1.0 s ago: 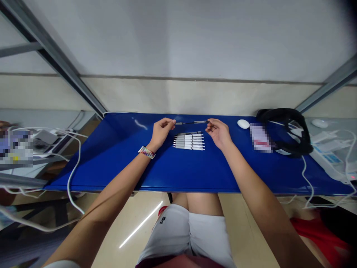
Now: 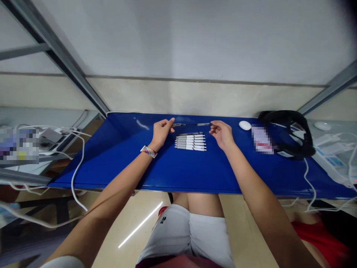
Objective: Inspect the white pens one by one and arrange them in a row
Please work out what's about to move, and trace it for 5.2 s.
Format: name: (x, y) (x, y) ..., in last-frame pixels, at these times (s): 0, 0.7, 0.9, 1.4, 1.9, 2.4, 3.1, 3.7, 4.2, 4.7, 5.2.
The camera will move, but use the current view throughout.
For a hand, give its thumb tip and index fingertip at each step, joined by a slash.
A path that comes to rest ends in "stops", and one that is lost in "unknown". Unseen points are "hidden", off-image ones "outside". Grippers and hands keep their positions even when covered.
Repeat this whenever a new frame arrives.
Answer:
left hand: (175, 118)/(173, 130) (179, 120)/(176, 133) (180, 122)/(176, 134) (182, 124)/(181, 128) (183, 126)/(181, 126) (182, 128)/(183, 119) (183, 127)/(183, 126) (185, 128)/(183, 125) stops
right hand: (213, 123)/(214, 123) (202, 127)/(202, 125) (202, 126)/(202, 126) (202, 126)/(203, 126) (201, 126)/(202, 126) (202, 125)/(202, 126) (203, 125)/(203, 125) (208, 123)/(206, 122) stops

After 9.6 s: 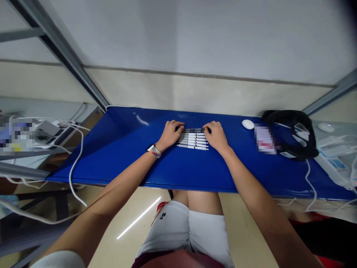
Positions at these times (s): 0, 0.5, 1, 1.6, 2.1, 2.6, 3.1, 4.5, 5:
white pen with gray grip: (193, 148) (193, 148) (193, 148) (193, 148) (193, 148) (190, 149) (189, 147) (193, 124) (192, 124)
left hand: (183, 127)/(186, 126) (184, 122)/(189, 122) (186, 125)/(190, 127) (181, 124)/(190, 130) (176, 118)/(184, 125) (174, 117)/(181, 124) (178, 117)/(184, 124) (184, 121)/(182, 127) (187, 124)/(185, 121)
right hand: (206, 128)/(201, 129) (199, 129)/(195, 125) (198, 132)/(195, 127) (197, 132)/(194, 130) (195, 138)/(193, 140) (189, 154)/(190, 150) (191, 149)/(189, 149) (203, 123)/(202, 123) (205, 123)/(205, 122)

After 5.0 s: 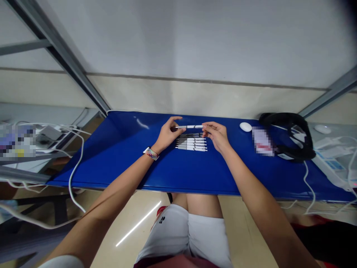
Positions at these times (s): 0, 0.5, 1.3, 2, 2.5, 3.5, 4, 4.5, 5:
left hand: (185, 127)/(184, 124) (183, 125)/(182, 128) (178, 122)/(178, 126) (176, 119)/(177, 129) (177, 119)/(177, 132) (180, 123)/(176, 136) (178, 121)/(173, 135) (184, 129)/(183, 122) (184, 130)/(185, 121)
right hand: (203, 126)/(203, 125) (204, 126)/(204, 124) (212, 123)/(213, 123) (215, 125)/(215, 123) (214, 124)/(214, 123) (203, 127)/(203, 126) stops

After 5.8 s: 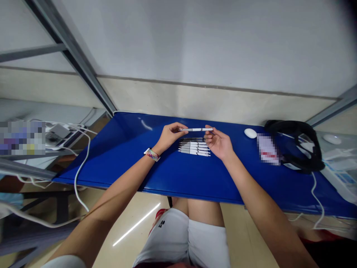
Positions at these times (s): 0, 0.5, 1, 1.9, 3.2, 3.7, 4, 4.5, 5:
right hand: (213, 127)/(207, 126) (213, 127)/(209, 126) (213, 127)/(209, 126) (213, 126)/(212, 127) (214, 126)/(212, 126) (214, 126)/(213, 127) (216, 125)/(212, 127) (214, 125)/(209, 126) (205, 136)/(202, 134)

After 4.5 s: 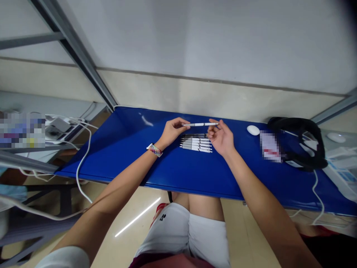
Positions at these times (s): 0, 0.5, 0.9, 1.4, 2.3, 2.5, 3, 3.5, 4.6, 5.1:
white pen with gray grip: (201, 124) (197, 130) (197, 132) (197, 133) stops
white pen with gray grip: (196, 150) (196, 150) (196, 150) (196, 150) (196, 150) (196, 150) (196, 150) (193, 151) (195, 135) (198, 127)
left hand: (190, 127)/(189, 125) (188, 131)/(191, 131) (188, 132)/(191, 133) (187, 131)/(189, 134) (190, 127)/(194, 132) (190, 128)/(194, 133) (184, 127)/(185, 125) (183, 126)/(185, 125) (196, 131)/(196, 135) (189, 124)/(190, 123)
right hand: (216, 121)/(212, 122) (207, 132)/(204, 130) (209, 132)/(203, 131) (209, 132)/(205, 132) (202, 135)/(198, 133) (201, 135)/(197, 134) (194, 143)/(192, 145) (187, 154)/(187, 155) (196, 135)/(199, 138) (208, 127)/(208, 127)

